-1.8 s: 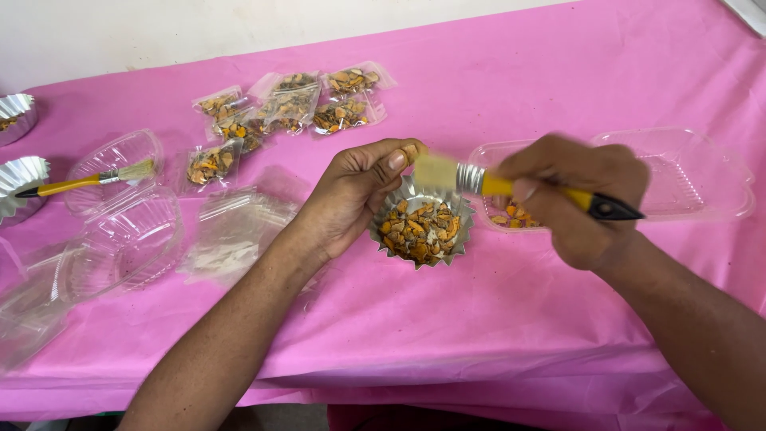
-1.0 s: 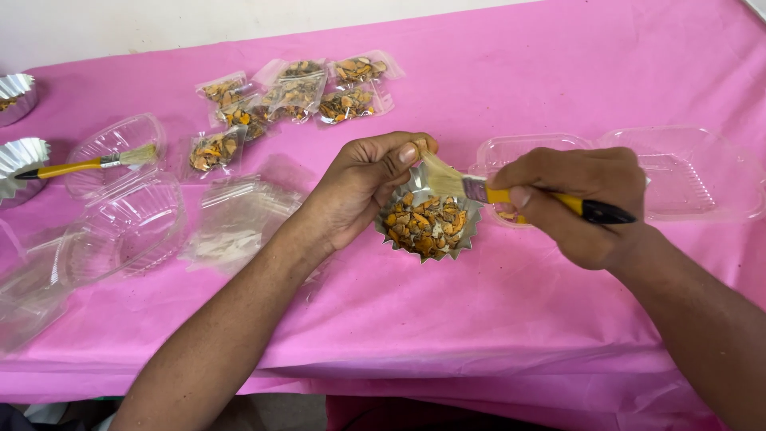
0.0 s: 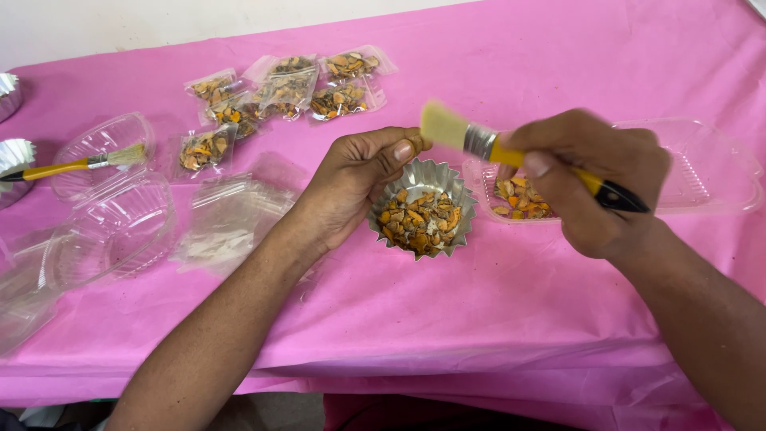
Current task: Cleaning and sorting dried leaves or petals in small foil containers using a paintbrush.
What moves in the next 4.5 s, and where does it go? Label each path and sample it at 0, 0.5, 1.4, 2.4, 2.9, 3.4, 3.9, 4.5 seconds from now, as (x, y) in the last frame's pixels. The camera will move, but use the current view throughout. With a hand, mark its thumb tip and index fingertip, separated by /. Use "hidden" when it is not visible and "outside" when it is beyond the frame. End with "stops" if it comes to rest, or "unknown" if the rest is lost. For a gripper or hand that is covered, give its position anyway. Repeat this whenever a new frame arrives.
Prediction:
yellow-handled paintbrush: (533, 162) (468, 152) (479, 147) (523, 159) (537, 168) (528, 195) (519, 185) (521, 189)
small dried orange slice: (419, 141) (430, 156) (439, 172) (413, 138) (412, 142) (418, 146) stops
left hand: (410, 149)/(429, 140) (433, 163)/(433, 181) (423, 166)/(459, 166) (404, 141)/(424, 138) (407, 146)/(419, 152) (416, 149)/(431, 158) (414, 148)/(435, 156) (409, 148)/(425, 165)
right hand: (536, 149)/(509, 141) (431, 204)/(429, 160) (440, 189)/(448, 163) (520, 165)/(505, 136) (531, 170)/(511, 141) (511, 196)/(492, 186) (510, 188)/(489, 174) (519, 188)/(490, 182)

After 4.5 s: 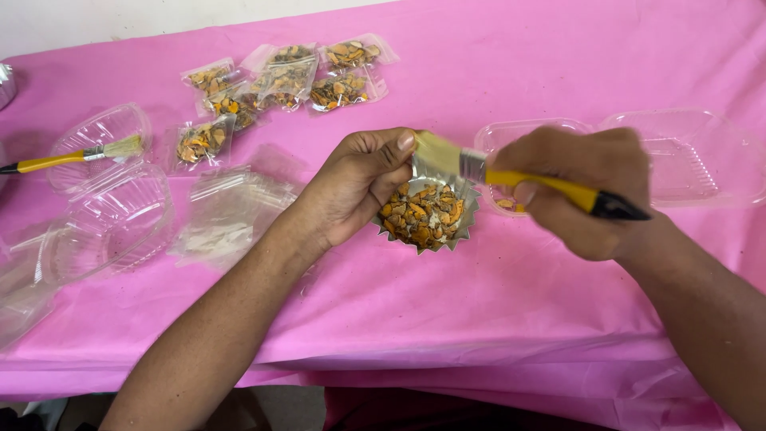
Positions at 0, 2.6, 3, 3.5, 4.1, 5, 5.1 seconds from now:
yellow-handled paintbrush: (529, 181) hidden hidden (520, 364) (503, 127) (535, 139) (572, 113)
round dried orange slice: hidden hidden hidden (431, 157) (432, 172) (412, 138) (410, 136)
left hand: (412, 139)/(429, 156) (411, 208)/(432, 192) (418, 204)/(439, 198) (437, 171)/(443, 160) (419, 167)/(443, 141) (398, 146)/(422, 135) (399, 144)/(421, 136)

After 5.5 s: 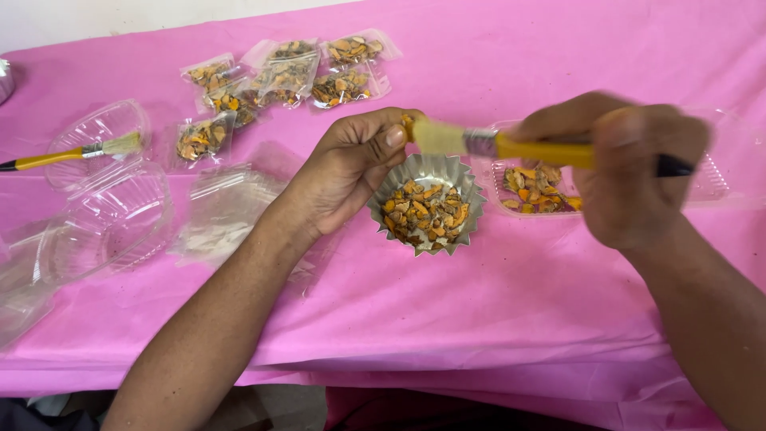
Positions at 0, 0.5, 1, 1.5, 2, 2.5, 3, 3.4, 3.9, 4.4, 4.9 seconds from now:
yellow-handled paintbrush: (551, 151) (525, 175) (547, 151) (562, 148) (556, 164) (539, 166) (545, 158) (543, 104) (473, 130) stops
round dried orange slice: (410, 127) (411, 134) (422, 135) (421, 138) (419, 133) (424, 140) (413, 130) (429, 144) (443, 158) stops
left hand: (401, 135)/(425, 124) (407, 137)/(420, 153) (410, 142)/(430, 142) (418, 147)/(445, 145) (412, 143)/(434, 136) (421, 148)/(441, 154) (407, 137)/(435, 131) (425, 151)/(438, 154) (430, 150)/(418, 180) (428, 157)/(413, 179) (421, 154)/(462, 157)
right hand: (601, 121)/(522, 134) (565, 138)/(508, 153) (600, 131)/(527, 140) (616, 110)/(532, 133) (603, 114)/(527, 144) (596, 123)/(522, 140) (603, 132)/(526, 137) (538, 131)/(520, 138) (437, 173)/(439, 146) (435, 192)/(438, 141) (434, 179)/(439, 136)

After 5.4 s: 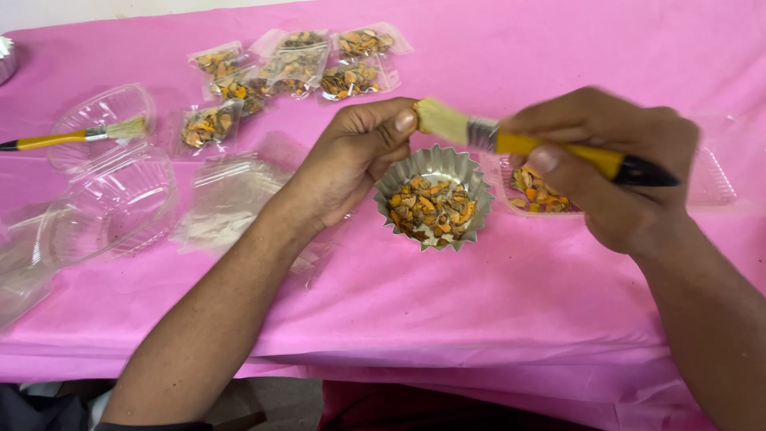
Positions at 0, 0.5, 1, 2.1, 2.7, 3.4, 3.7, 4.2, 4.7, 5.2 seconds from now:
yellow-handled paintbrush: (545, 147) (564, 138) (548, 168) (539, 175) (488, 134) (565, 101) (554, 106) (518, 131) (513, 136) (494, 155)
round dried orange slice: (420, 119) (430, 123) (422, 118) (428, 122) (467, 164) hidden hidden hidden hidden hidden
left hand: (412, 119)/(439, 128) (416, 124)/(444, 126) (414, 126)/(439, 121) (420, 128)/(431, 143) (449, 166)/(481, 170) (397, 210)/(385, 224) (400, 201)/(395, 220) (419, 184)/(419, 196) (400, 208)/(394, 217) (441, 182)/(425, 193)
right hand: (545, 147)/(528, 119) (557, 143)/(540, 117) (544, 162)/(518, 144) (543, 162)/(518, 155) (456, 176)/(458, 144) (536, 125)/(532, 110) (533, 129)/(521, 115) (502, 155)/(489, 146) (495, 156)/(485, 154) (466, 200)/(460, 169)

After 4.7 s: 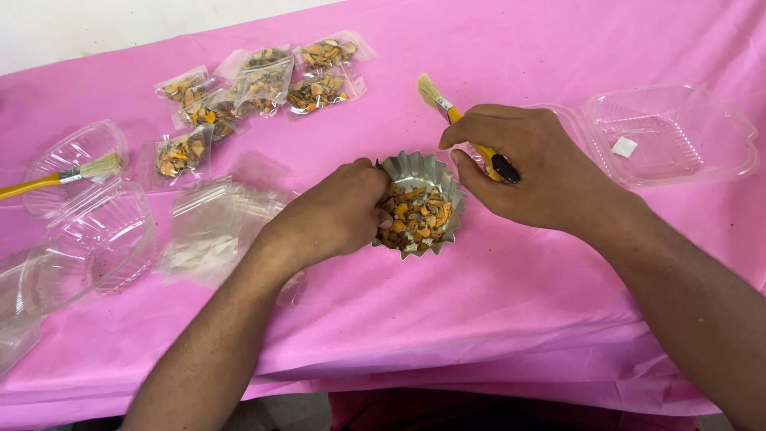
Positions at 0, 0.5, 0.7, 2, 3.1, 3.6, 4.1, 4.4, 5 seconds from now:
yellow-handled paintbrush: (469, 132) (453, 152) (452, 153) (453, 163) (456, 149) (454, 142) (536, 102) (534, 138) (510, 160)
large ragged dried orange slice: hidden (414, 185) (418, 187) (424, 202) (426, 184) (428, 182) (397, 155) (387, 146) (382, 151)
left hand: (375, 213)/(370, 222) (410, 183)/(395, 196) (415, 178)/(403, 190) (417, 205)/(438, 206) (415, 184)/(447, 165) (415, 184)/(450, 161) (373, 162)/(412, 146) (366, 153)/(393, 124) (370, 151)/(409, 126)
right hand: (455, 153)/(445, 152) (432, 200)/(423, 170) (431, 187)/(422, 173) (427, 187)/(422, 189) (432, 168)/(422, 155) (427, 168)/(419, 140) (516, 119)/(518, 81) (524, 158)/(514, 111) (505, 166)/(497, 141)

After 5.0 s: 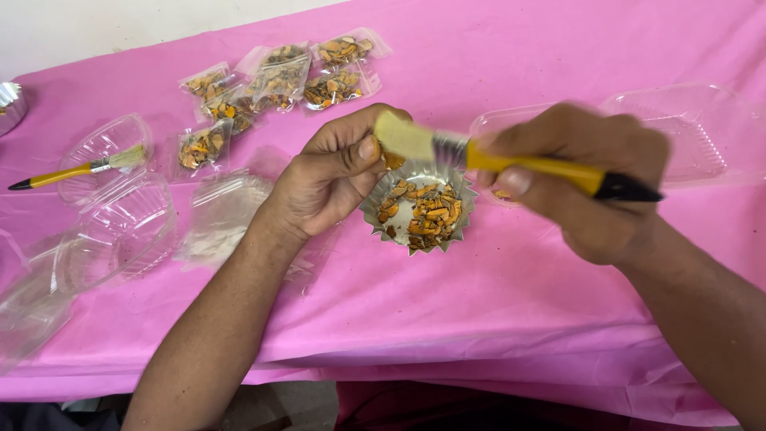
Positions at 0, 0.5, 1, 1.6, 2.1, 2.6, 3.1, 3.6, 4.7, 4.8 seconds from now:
yellow-handled paintbrush: (517, 162) (547, 154) (512, 186) (502, 173) (548, 149) (511, 153) (523, 137) (523, 123) (513, 154) (492, 173)
large ragged dried orange slice: (390, 151) (399, 146) (398, 146) (390, 138) (393, 139) (400, 144) (401, 139) (394, 133) (387, 129) (382, 125)
left hand: (378, 150)/(417, 126) (379, 150)/(414, 134) (384, 146)/(406, 142) (378, 139)/(403, 129) (372, 138)/(399, 131) (383, 137)/(405, 142) (385, 138)/(400, 145) (375, 137)/(399, 137) (367, 127)/(382, 129) (366, 127)/(381, 127)
right hand: (512, 167)/(504, 142) (520, 162)/(511, 143) (501, 178)/(485, 173) (498, 172)/(480, 158) (524, 155)/(514, 142) (508, 155)/(496, 143) (513, 152)/(502, 135) (514, 133)/(505, 110) (509, 174)/(493, 159) (499, 184)/(476, 175)

